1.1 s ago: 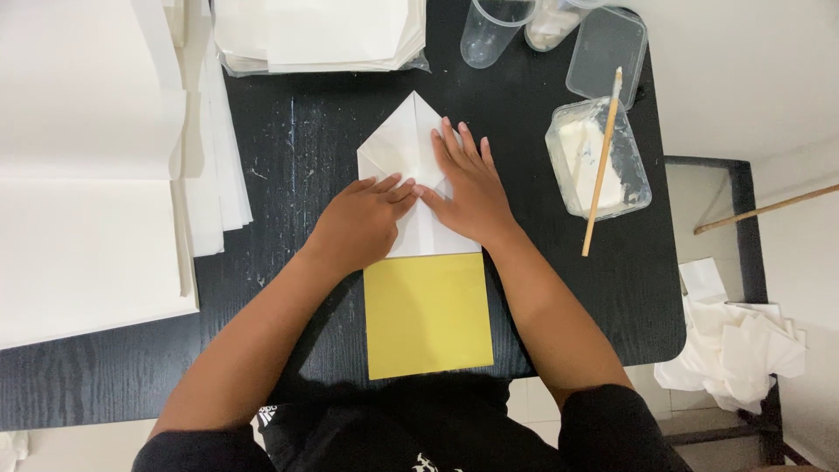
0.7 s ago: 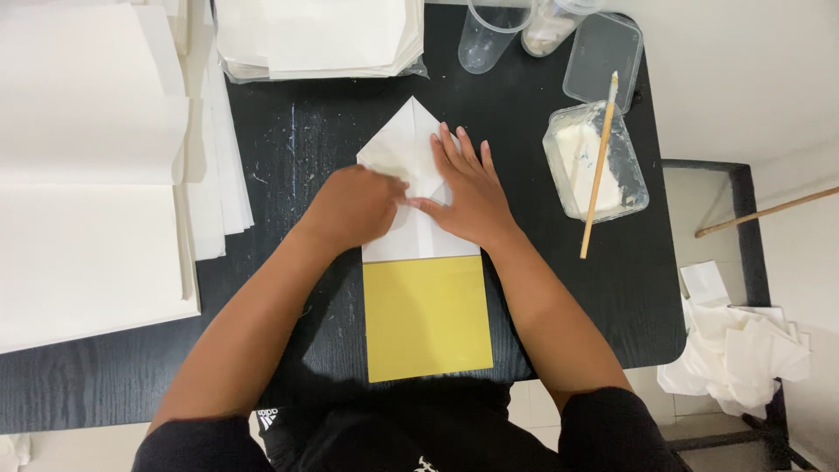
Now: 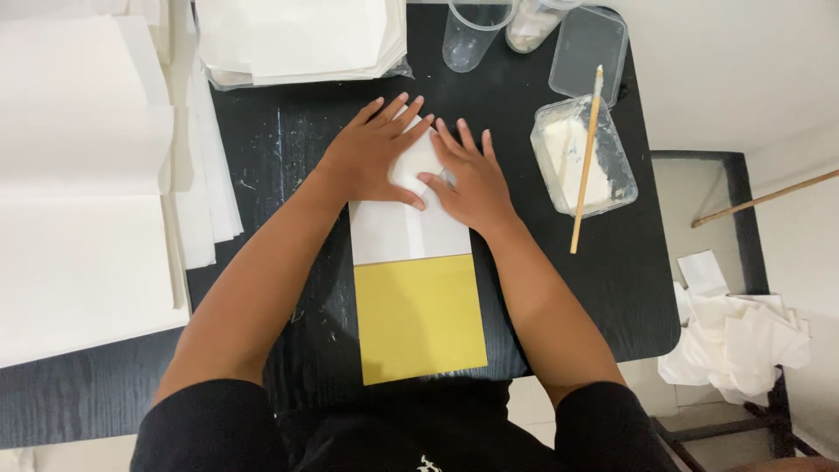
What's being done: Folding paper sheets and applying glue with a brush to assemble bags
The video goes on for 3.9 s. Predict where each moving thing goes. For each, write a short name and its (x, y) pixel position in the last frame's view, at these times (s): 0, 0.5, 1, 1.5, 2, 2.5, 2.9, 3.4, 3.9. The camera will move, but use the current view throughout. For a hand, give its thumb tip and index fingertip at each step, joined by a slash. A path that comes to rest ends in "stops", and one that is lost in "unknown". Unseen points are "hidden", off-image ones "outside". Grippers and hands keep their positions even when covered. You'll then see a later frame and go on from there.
left hand: (430, 211)/(431, 119) (427, 221)/(434, 119) (428, 220)/(434, 118) (427, 217)/(433, 120) (405, 243)/(400, 185) (419, 163)/(419, 98) (423, 202)/(417, 131) (386, 214)/(404, 204) (387, 197)/(396, 182)
right hand: (418, 176)/(431, 133) (406, 181)/(440, 127) (411, 181)/(445, 127) (401, 190)/(431, 136) (395, 199)/(431, 135) (396, 203)/(430, 132) (395, 195)/(430, 136) (443, 174)/(425, 144) (411, 203)/(411, 203)

